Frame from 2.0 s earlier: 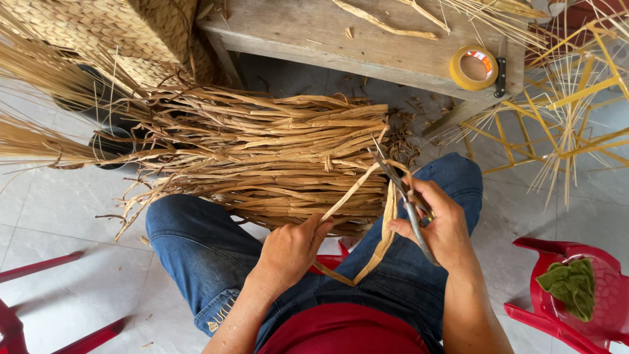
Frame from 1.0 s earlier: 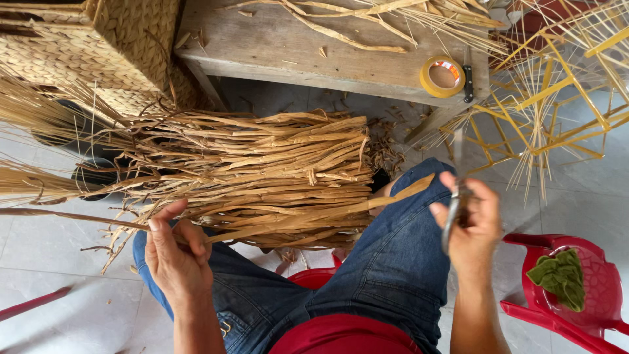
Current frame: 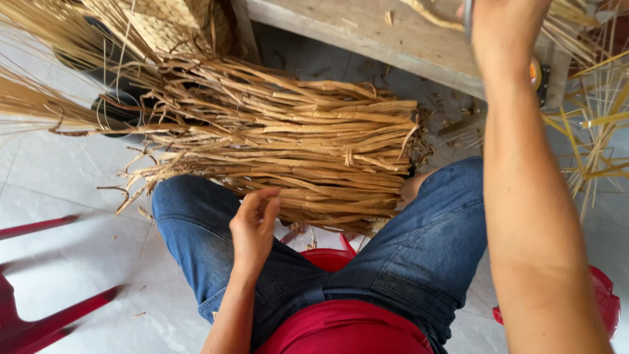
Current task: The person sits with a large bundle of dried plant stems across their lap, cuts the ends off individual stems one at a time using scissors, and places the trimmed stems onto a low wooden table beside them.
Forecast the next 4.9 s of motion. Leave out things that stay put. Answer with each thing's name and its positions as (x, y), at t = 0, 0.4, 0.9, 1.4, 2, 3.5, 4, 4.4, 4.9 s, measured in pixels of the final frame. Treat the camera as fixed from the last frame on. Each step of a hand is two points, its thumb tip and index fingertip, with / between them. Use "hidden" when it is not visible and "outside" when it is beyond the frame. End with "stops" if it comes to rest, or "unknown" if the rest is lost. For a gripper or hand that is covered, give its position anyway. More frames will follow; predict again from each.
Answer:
large metal scissors: (469, 15) (407, 156) (441, 181) (499, 180) (528, 206) (448, 214) (400, 233) (419, 244) (456, 235)
dried plant stem: hidden hidden (305, 157) (317, 225) (348, 251) (352, 269) (358, 268) (377, 276) (372, 256)
left hand: (278, 198)/(276, 189) (307, 170)/(310, 158) (296, 170)/(293, 163) (317, 231)/(313, 217) (402, 233)/(409, 214) (396, 238)/(396, 230) (386, 223)/(387, 221) (419, 230)/(421, 231) (441, 238)/(437, 231)
right hand: outside (396, 169)/(406, 151) (423, 194)/(434, 176) (453, 188)/(465, 171) (453, 220)/(482, 186) (401, 242)/(430, 194) (373, 284)/(399, 219) (390, 267)/(416, 226) (418, 256)/(438, 227)

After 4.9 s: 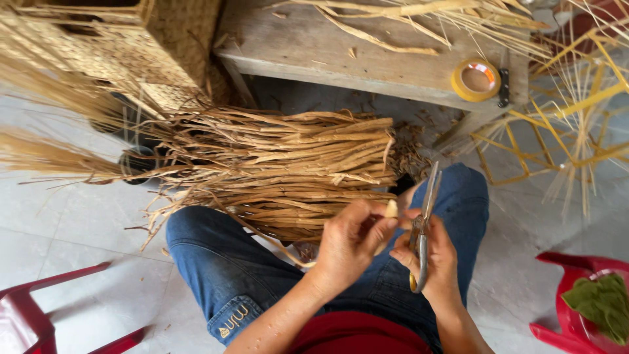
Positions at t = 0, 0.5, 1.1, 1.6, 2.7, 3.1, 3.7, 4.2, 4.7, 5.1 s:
large metal scissors: (424, 224) (532, 225) (486, 179) (420, 193) (356, 234) (334, 208) (390, 16) (375, 178) (409, 186) (415, 180)
dried plant stem: (344, 251) (394, 221) (313, 237) (280, 248) (259, 189) (269, 188) (369, 7) (374, 27) stops
dried plant stem: hidden hidden hidden hidden hidden hidden hidden hidden (296, 194) (329, 243)
left hand: (393, 222)/(389, 216) (367, 224)/(387, 213) (265, 191)/(281, 176) (296, 221)/(304, 218) (262, 192)/(280, 194) (201, 204)/(206, 184) (270, 209)/(268, 199) (312, 207)/(312, 201) (294, 200)/(290, 197) (327, 247)/(322, 242)
right hand: (392, 250)/(406, 219) (475, 231)/(502, 212) (462, 196)/(476, 176) (407, 224)/(414, 181) (347, 259)/(350, 228) (337, 216)/(335, 205) (382, 37)/(397, 16) (367, 189)/(370, 175) (389, 197)/(397, 181) (386, 197)/(393, 178)

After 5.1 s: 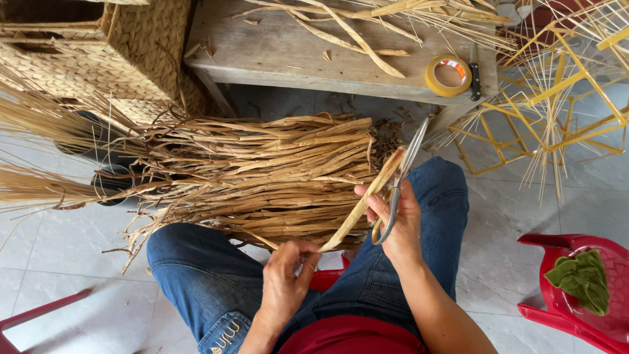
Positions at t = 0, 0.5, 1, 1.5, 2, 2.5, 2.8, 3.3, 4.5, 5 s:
large metal scissors: (399, 180) (359, 230) (393, 213) (368, 226) (378, 230) (424, 222) (484, 218) (540, 217) (391, 222) (333, 212)
dried plant stem: (319, 250) (313, 264) (323, 259) (324, 253) (333, 248) (341, 252) (372, 249) (357, 221) (324, 252) (264, 204)
left hand: (317, 253)/(312, 249) (341, 234)/(333, 220) (354, 239)/(346, 230) (344, 219)/(342, 216) (364, 219)/(360, 216) (389, 229)/(386, 221) (399, 263)/(399, 254) (297, 205)/(311, 195) (310, 218)/(328, 213) (214, 216)/(219, 192)
right hand: (372, 199)/(377, 179) (342, 244)/(352, 217) (362, 230)/(378, 201) (347, 261)/(371, 212) (356, 254)/(375, 219) (386, 246)/(401, 219) (439, 233)/(455, 209) (484, 226)/(507, 203) (379, 252)/(381, 220) (347, 229)/(339, 211)

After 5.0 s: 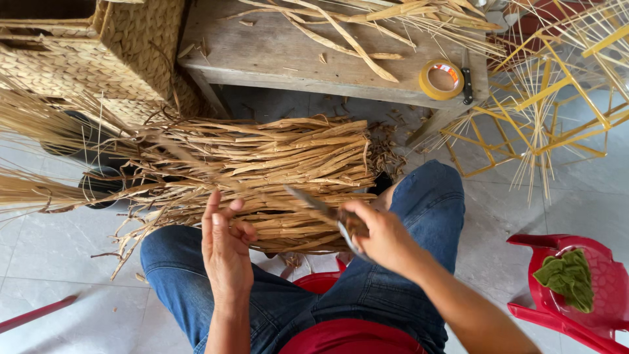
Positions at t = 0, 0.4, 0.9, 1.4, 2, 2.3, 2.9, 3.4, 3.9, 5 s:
large metal scissors: (334, 214) (348, 194) (364, 171) (412, 183) (424, 202) (390, 232) (382, 226) (349, 235) (357, 239) (523, 241)
dried plant stem: (265, 206) (276, 166) (291, 113) (306, 56) stops
dried plant stem: hidden hidden hidden (303, 205) (319, 240) (311, 254) (307, 260) (306, 253) (309, 255) (395, 240)
left hand: (214, 218)/(218, 194) (252, 227)/(251, 213) (300, 213)/(300, 204) (304, 202)/(299, 203) (321, 246)/(312, 227) (349, 249)/(341, 227) (334, 239)/(339, 235) (325, 230)/(329, 230) (338, 230)/(340, 229) (367, 242)/(386, 237)

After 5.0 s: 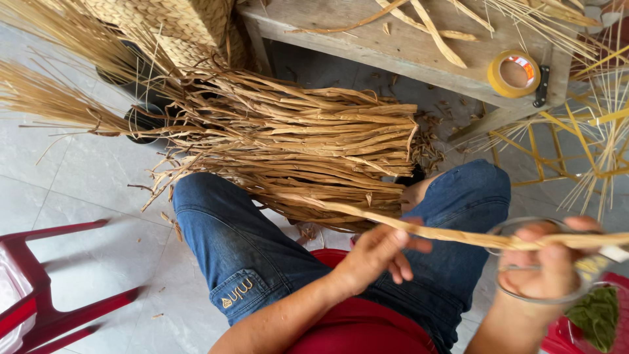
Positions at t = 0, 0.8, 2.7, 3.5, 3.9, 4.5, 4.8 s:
large metal scissors: (585, 264) (465, 203) (472, 17) (428, 175) (440, 180) (489, 158) (492, 161)
dried plant stem: (432, 233) (327, 246) hidden hidden hidden hidden hidden
dried plant stem: hidden hidden hidden hidden (313, 176) (336, 175) (333, 174)
left hand: (402, 228)/(421, 228) (359, 215)/(366, 217) (293, 187)/(292, 176) (323, 189)/(321, 188) (305, 180)/(313, 171) (313, 181)/(326, 172) (316, 178)/(326, 168)
right hand: (551, 245)/(572, 229) (446, 228)/(457, 184) (459, 8)/(457, 16) (411, 183)/(417, 171) (423, 186)/(428, 174) (447, 168)/(468, 151) (450, 163)/(474, 147)

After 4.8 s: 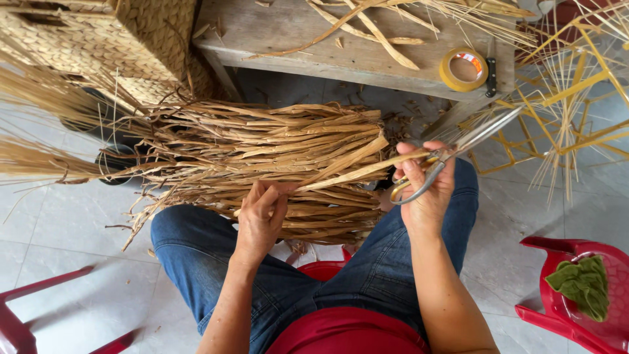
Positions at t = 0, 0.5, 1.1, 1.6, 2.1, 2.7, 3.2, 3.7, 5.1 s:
large metal scissors: (445, 155) (431, 178) (420, 194) (407, 194) (358, 206) (391, 218) (438, 210) (592, 241) (404, 225)
dried plant stem: (300, 189) (320, 197) (326, 219) (324, 220) (324, 219) (330, 214) (345, 221) (374, 203) (301, 204)
left hand: (284, 195)/(292, 184) (361, 200)/(360, 176) (359, 222)/(354, 203) (353, 215)/(349, 203) (344, 205)/(340, 200) (380, 211)/(378, 206) (389, 231)/(390, 226) (286, 182)/(303, 172) (309, 215)/(315, 218)
right hand: (408, 162)/(428, 144) (385, 192)/(410, 165) (374, 208)/(396, 179) (363, 209)/(384, 178) (335, 245)/(358, 193) (365, 238)/(380, 210) (401, 220)/(415, 199) (535, 231)/(560, 221) (397, 249)/(389, 206)

